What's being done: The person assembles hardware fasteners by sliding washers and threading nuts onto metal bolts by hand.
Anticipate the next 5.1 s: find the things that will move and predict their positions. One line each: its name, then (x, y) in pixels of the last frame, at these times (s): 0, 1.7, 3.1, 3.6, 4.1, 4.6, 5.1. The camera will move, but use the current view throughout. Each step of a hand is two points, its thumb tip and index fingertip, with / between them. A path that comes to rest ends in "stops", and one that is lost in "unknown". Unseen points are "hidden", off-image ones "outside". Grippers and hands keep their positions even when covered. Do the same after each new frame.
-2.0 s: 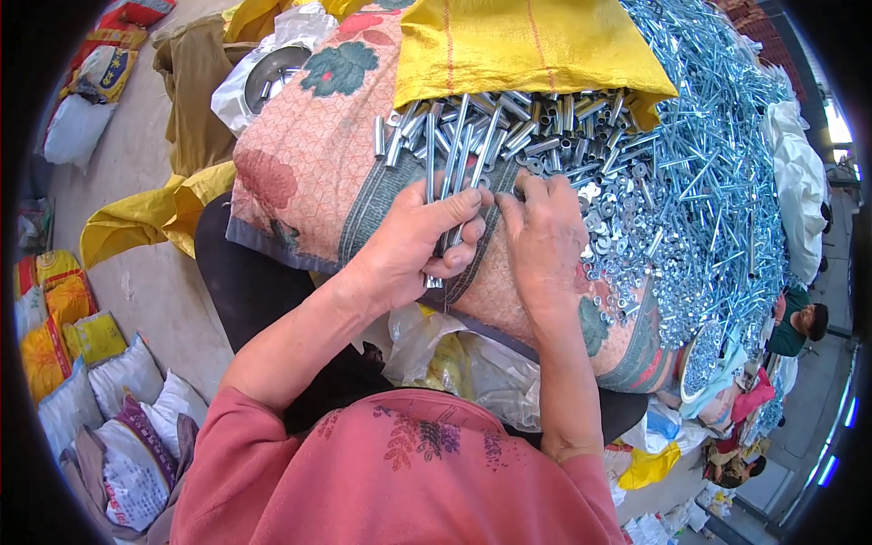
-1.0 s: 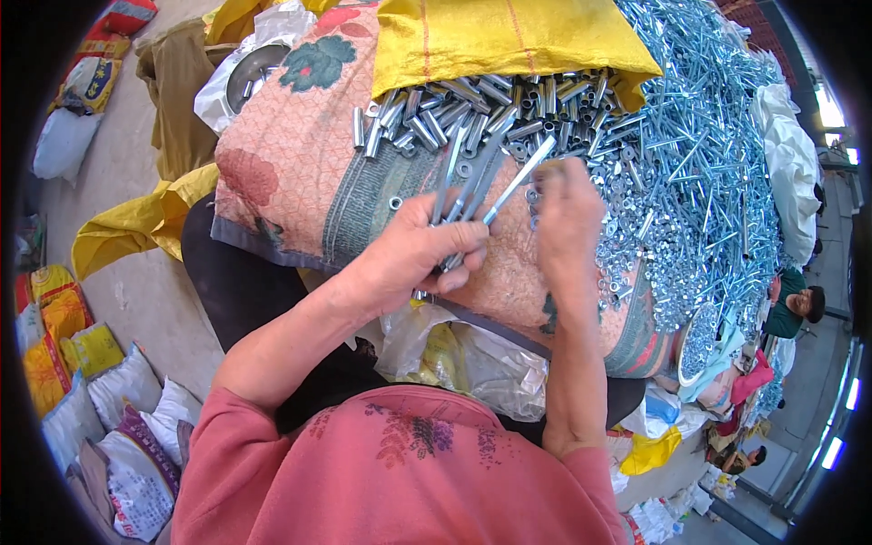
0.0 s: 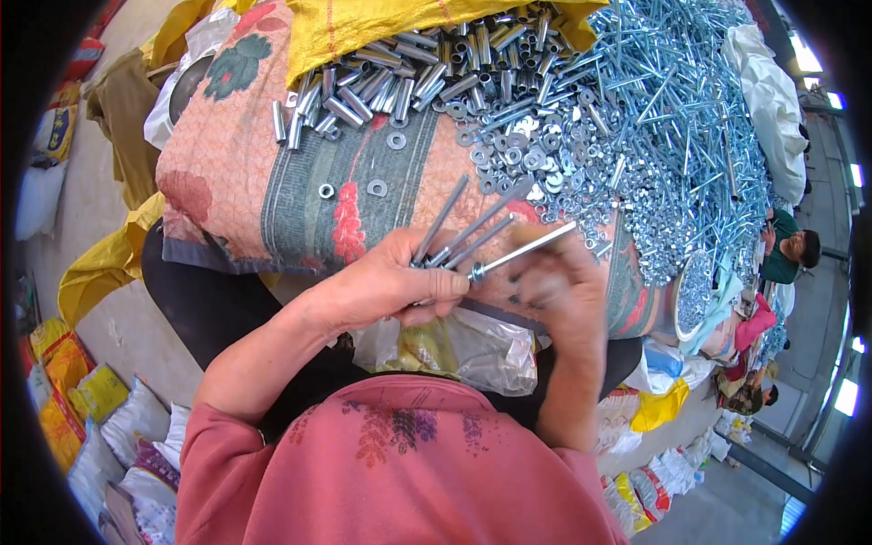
bunch of long steel bolts: (456, 248) (457, 263) (448, 250) (447, 247) (462, 270) (442, 245) (445, 244)
steel bolt with sleeve: (507, 258) (531, 285) (532, 276) (528, 264) (508, 319) (413, 297) hidden
flat steel washer: (477, 274) (516, 289) (511, 277) (509, 269) hidden hidden hidden
left hand: (469, 287)/(462, 286) (479, 302)/(481, 301) (468, 288)/(468, 288) (471, 290)/(470, 290) (470, 306)/(478, 292) (451, 266)/(481, 228) (455, 259)/(478, 264)
right hand: (528, 271)/(526, 238) (536, 278)/(537, 263) (571, 276)/(559, 239) (581, 276)/(548, 250) (531, 303)/(531, 285) (543, 241)/(535, 209) (533, 234)/(534, 222)

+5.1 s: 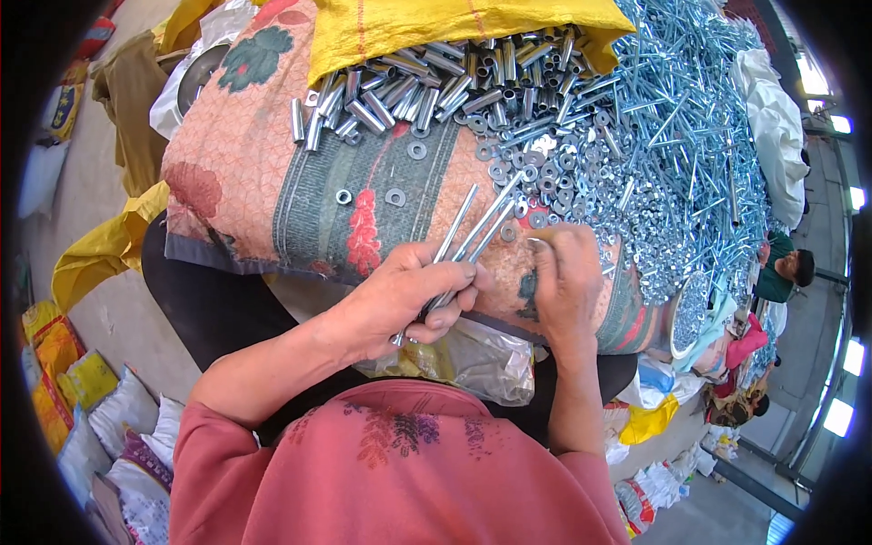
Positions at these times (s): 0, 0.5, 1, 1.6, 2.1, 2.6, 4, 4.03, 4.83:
bunch of long steel bolts: (456, 256) (466, 256) (470, 268) (477, 274) (484, 280) (481, 290) (463, 269) (465, 272) (473, 286)
steel bolt with sleeve: hidden hidden (498, 270) (503, 286) (512, 293) (513, 306) (536, 293) (537, 294) (537, 309)
flat steel washer: hidden hidden hidden (542, 263) (493, 302) (490, 313) (514, 294) (516, 297) (522, 311)
small hex nut: hidden hidden hidden hidden hidden (561, 287) (530, 293) (532, 294) (531, 310)
left hand: (466, 272)/(487, 278) (470, 276)/(489, 277) (478, 291)/(476, 298) (480, 304)/(482, 301) (487, 313)/(490, 307) (479, 329)/(499, 307) (484, 301)/(480, 297) (484, 300)/(481, 297) (488, 322)/(484, 322)
right hand: (540, 249)/(542, 238) (554, 260)/(552, 245) (540, 252)/(542, 241) (549, 270)/(548, 255) (631, 265)/(639, 264) (559, 295)/(563, 281) (568, 286)/(560, 258) (572, 284)/(565, 254) (594, 288)/(559, 256)

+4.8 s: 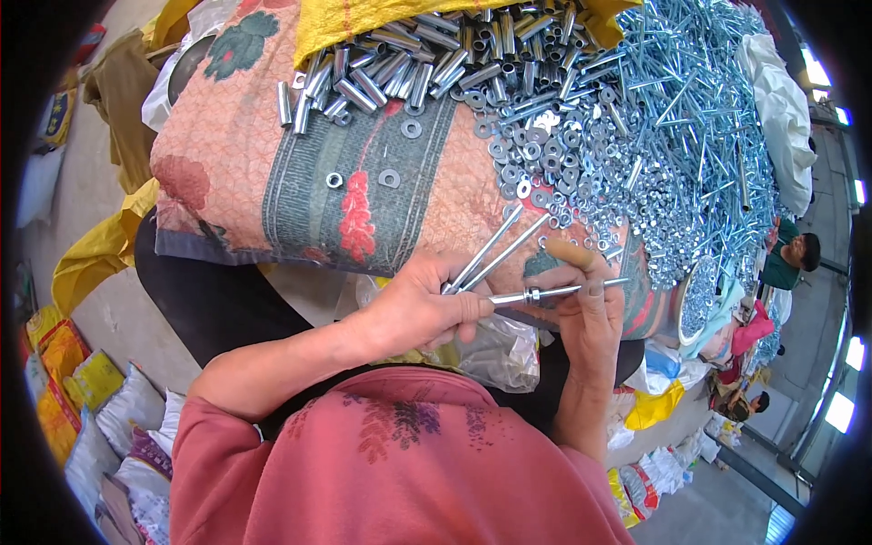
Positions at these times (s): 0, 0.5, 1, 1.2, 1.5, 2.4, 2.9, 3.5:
bunch of long steel bolts: (474, 270) (495, 295) (466, 221) (461, 235) (467, 237) (480, 270) stops
flat steel washer: (510, 213) (510, 213) (510, 213) (507, 214) (515, 229) (540, 283) (492, 282) (493, 283)
left hand: (491, 307)/(487, 307) (487, 322)/(479, 305) (463, 252)/(488, 245) (465, 260)/(488, 253) (463, 261)/(471, 264) (480, 304)/(488, 304) (480, 290)/(484, 291) (481, 294)/(486, 292)
right hand: (602, 272)/(565, 237) (536, 297)/(526, 298) (544, 242)/(549, 233) (517, 232)/(523, 214) (512, 228)/(520, 218) (583, 277)/(548, 258) (642, 224)/(646, 218) (643, 213)/(646, 210)

